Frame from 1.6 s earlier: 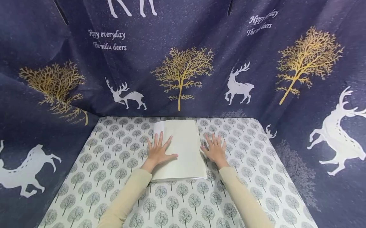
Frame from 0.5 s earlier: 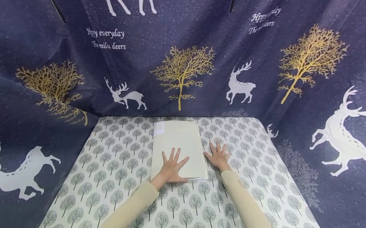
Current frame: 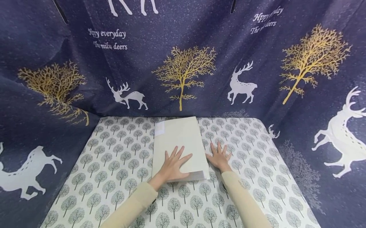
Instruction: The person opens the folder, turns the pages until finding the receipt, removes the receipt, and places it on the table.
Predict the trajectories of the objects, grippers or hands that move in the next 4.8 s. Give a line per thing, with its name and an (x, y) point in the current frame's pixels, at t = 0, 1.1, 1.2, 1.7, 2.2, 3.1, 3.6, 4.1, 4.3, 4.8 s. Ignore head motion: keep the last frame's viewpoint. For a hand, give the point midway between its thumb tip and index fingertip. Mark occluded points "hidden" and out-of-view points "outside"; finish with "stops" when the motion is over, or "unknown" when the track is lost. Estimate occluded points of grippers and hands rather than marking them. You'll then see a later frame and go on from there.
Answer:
cream clip folder: (179, 148) (175, 145) (173, 145) (166, 148) (160, 146) (166, 148) stops
left hand: (190, 164) (176, 141) (170, 139) (147, 133) (131, 135) (147, 136) (131, 141) (116, 145) (114, 148) (124, 149)

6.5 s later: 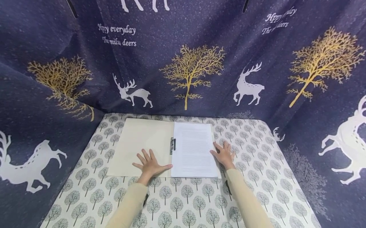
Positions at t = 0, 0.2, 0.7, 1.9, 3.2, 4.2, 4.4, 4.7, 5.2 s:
white printed page: (193, 149) (193, 149) (193, 149) (192, 147) (190, 147) (186, 145) (185, 145) stops
right hand: (213, 147) (212, 146) (209, 144) (208, 142) (198, 144) (189, 146) (187, 147) (186, 148) (183, 150)

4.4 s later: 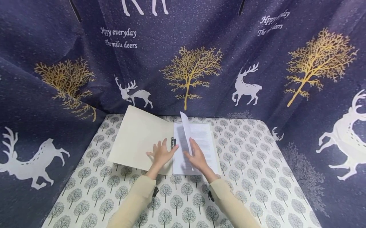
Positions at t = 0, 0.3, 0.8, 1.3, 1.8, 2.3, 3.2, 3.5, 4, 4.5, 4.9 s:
white printed page: (184, 144) (183, 144) (182, 142) (180, 143) (178, 143) (178, 144) (180, 147) (177, 147) (177, 147) (170, 148) (165, 148)
left hand: (171, 142) (177, 137) (178, 131) (176, 132) (175, 136) (176, 139) (174, 142) (174, 142) (174, 145) (164, 143) (159, 144)
right hand: (187, 146) (185, 147) (183, 148) (180, 150) (178, 152) (178, 152) (192, 147) (200, 144) (208, 145) stops

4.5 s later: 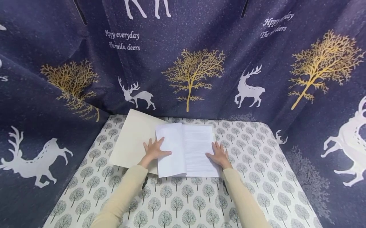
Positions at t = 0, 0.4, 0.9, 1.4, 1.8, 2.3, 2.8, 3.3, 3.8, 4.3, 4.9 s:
white printed page: (171, 149) (167, 149) (166, 150) (164, 150) (162, 149) stops
left hand: (166, 145) (161, 145) (159, 148) (157, 149) (152, 148) (147, 148) stops

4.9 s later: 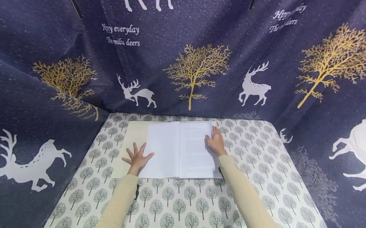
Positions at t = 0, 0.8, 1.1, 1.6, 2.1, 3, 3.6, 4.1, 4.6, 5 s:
right hand: (210, 131) (211, 129) (209, 126) (207, 128) (208, 131) (208, 135) (210, 142) (209, 146) (209, 152) (208, 152)

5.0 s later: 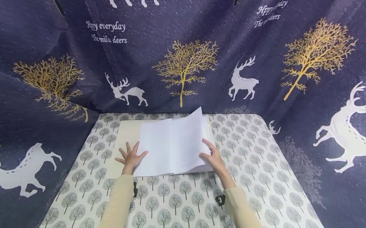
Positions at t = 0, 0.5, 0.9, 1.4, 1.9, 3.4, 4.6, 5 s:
white printed page: (190, 143) (189, 141) (186, 139) (180, 141) (175, 140) (164, 143) (160, 145) (157, 147)
left hand: (142, 147) (141, 147) (141, 145) (142, 142) (148, 135) (159, 132) (151, 139) (148, 143)
right hand: (201, 147) (197, 147) (190, 146) (184, 146) (178, 146) (162, 160) (163, 162) (169, 159)

